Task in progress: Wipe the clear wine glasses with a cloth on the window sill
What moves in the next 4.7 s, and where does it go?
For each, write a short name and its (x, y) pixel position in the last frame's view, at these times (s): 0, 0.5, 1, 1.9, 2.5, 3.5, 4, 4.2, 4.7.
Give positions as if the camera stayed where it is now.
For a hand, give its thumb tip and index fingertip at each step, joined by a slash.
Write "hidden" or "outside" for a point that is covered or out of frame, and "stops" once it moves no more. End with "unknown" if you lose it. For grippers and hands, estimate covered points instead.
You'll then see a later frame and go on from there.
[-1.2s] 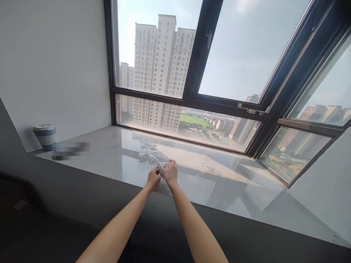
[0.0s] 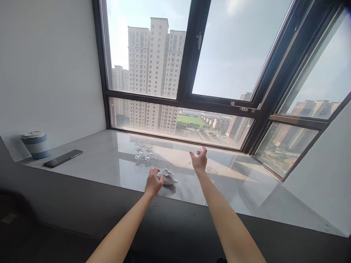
clear wine glass: (197, 158) (206, 166) stops
clear wine glass: hidden hidden hidden (144, 153) (149, 150) (157, 170) stops
left hand: (161, 176)/(160, 173) (161, 177)/(161, 176) (161, 177)/(161, 176) (156, 169)/(156, 167) (150, 157)/(148, 156) (157, 178)/(156, 179) stops
right hand: (191, 152)/(202, 147) (202, 157)/(214, 153) (202, 155)/(213, 153) (172, 182)/(172, 171) (172, 180)/(173, 171) stops

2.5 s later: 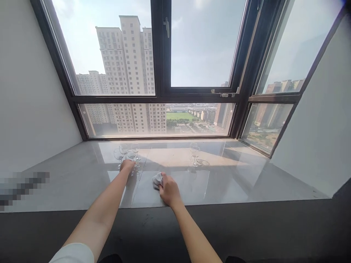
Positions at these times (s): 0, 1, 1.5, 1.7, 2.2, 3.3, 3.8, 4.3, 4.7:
clear wine glass: (132, 157) (141, 178) stops
left hand: (135, 164)/(132, 164) (144, 186)/(143, 188) stops

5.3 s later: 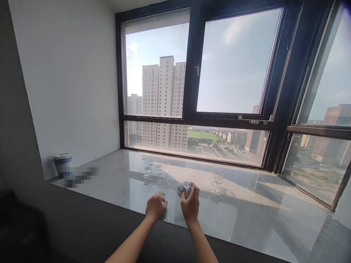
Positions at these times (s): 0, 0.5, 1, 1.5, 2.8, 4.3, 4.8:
light grey cloth: (184, 190) (161, 179) (160, 178) hidden hidden (168, 184) (163, 200)
clear wine glass: (163, 190) (162, 188) (161, 190) (161, 191) (163, 190) (167, 187) (148, 186)
left hand: (164, 199)/(164, 200) (163, 200)/(163, 201) (163, 200)/(164, 201) (163, 201)/(165, 200) (163, 199)/(163, 201) (164, 194)/(164, 198) (159, 188)/(159, 195)
right hand: (185, 191)/(189, 182) (165, 184)/(162, 173) (158, 179)/(161, 170) (156, 180)/(159, 173) (159, 178)/(160, 174) (177, 175)/(179, 173) (166, 188)/(168, 185)

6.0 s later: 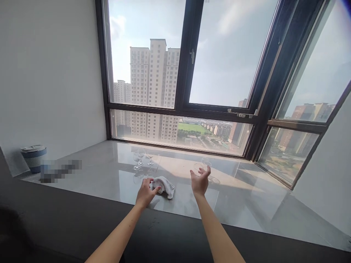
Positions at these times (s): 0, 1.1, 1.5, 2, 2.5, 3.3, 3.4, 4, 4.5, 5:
light grey cloth: (163, 186) (164, 186) (164, 187) (164, 188) (166, 188) (165, 189) (165, 189) (165, 185) (163, 178) (133, 173)
clear wine glass: (201, 170) (209, 178) stops
clear wine glass: (137, 161) (137, 161) (137, 161) (139, 163) (140, 168) (138, 176) (138, 176) (142, 178) (143, 178) (141, 181)
left hand: (159, 186)/(154, 181) (155, 188)/(156, 184) (153, 187)/(157, 187) (143, 170)/(138, 168) (144, 175)/(143, 173) (136, 187)/(134, 187) (136, 185)/(132, 182) (142, 187)/(140, 189) (142, 187)/(142, 189) (141, 188)/(143, 186)
right hand: (192, 170)/(207, 165) (187, 177)/(195, 169) (164, 187)/(169, 174) (167, 187)/(172, 175) (167, 187)/(171, 176) (167, 187)/(170, 177) (167, 187)/(170, 177) (164, 188)/(171, 179) (167, 182)/(169, 171) (138, 174)/(137, 163)

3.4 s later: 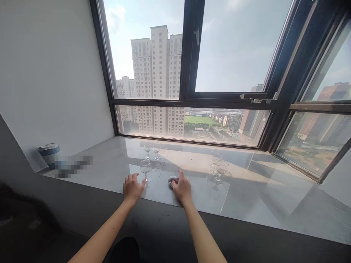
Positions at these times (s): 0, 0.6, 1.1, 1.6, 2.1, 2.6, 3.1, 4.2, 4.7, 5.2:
light grey cloth: (173, 183) (172, 179) (169, 172) (136, 167) hidden hidden hidden (143, 180) (145, 184) (145, 184)
clear wine glass: (145, 170) (149, 172) (150, 172) (148, 175) (149, 177) (148, 177) (148, 177) (129, 172) (125, 173) (140, 167)
left hand: (144, 179)/(140, 176) (150, 181)/(148, 183) (150, 181)/(150, 183) (149, 182)/(151, 180) (149, 182)/(150, 182) (149, 182)/(151, 181) (148, 182)/(151, 180) (142, 174)/(143, 178) (136, 173)/(140, 174) (143, 175)/(136, 166)
right hand: (175, 181)/(178, 171) (172, 182)/(179, 173) (175, 176)/(176, 165) (144, 169)/(143, 158) (137, 164)/(144, 157) (137, 165)/(143, 158) (138, 168)/(144, 156) (149, 171)/(152, 168) (141, 170)/(149, 162) (137, 169)/(140, 153)

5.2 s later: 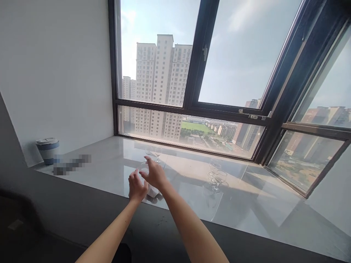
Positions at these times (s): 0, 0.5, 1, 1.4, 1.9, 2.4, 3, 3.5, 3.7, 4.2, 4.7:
light grey cloth: (153, 190) (157, 184) (157, 182) (157, 182) (157, 182) (160, 184) (173, 187) (175, 183) (175, 183) (176, 185) (173, 185)
clear wine glass: (144, 169) (202, 160) (204, 162) (204, 162) (206, 163) stops
clear wine glass: (148, 153) (148, 153) (148, 153) (148, 153) (148, 153) (148, 153) (148, 153) (150, 151) (150, 152) (156, 175) (159, 177)
left hand: (145, 178)/(138, 169) (149, 179)/(147, 176) (149, 179)/(148, 178) (149, 179)/(148, 178) (149, 179)/(147, 178) (149, 182)/(151, 179) (148, 165)/(147, 165) (152, 156)/(150, 155) (151, 157)/(149, 157) (157, 180)/(155, 182) (159, 185)/(157, 183)
right hand: (142, 172)/(145, 156) (198, 158)/(200, 151) (201, 158)/(201, 152) (206, 160)/(201, 155) (207, 161)/(202, 155) (162, 176)/(161, 165) (177, 190)/(174, 180) (176, 188)/(174, 178) (177, 188)/(175, 178) (179, 187)/(178, 178) (173, 190)/(175, 179)

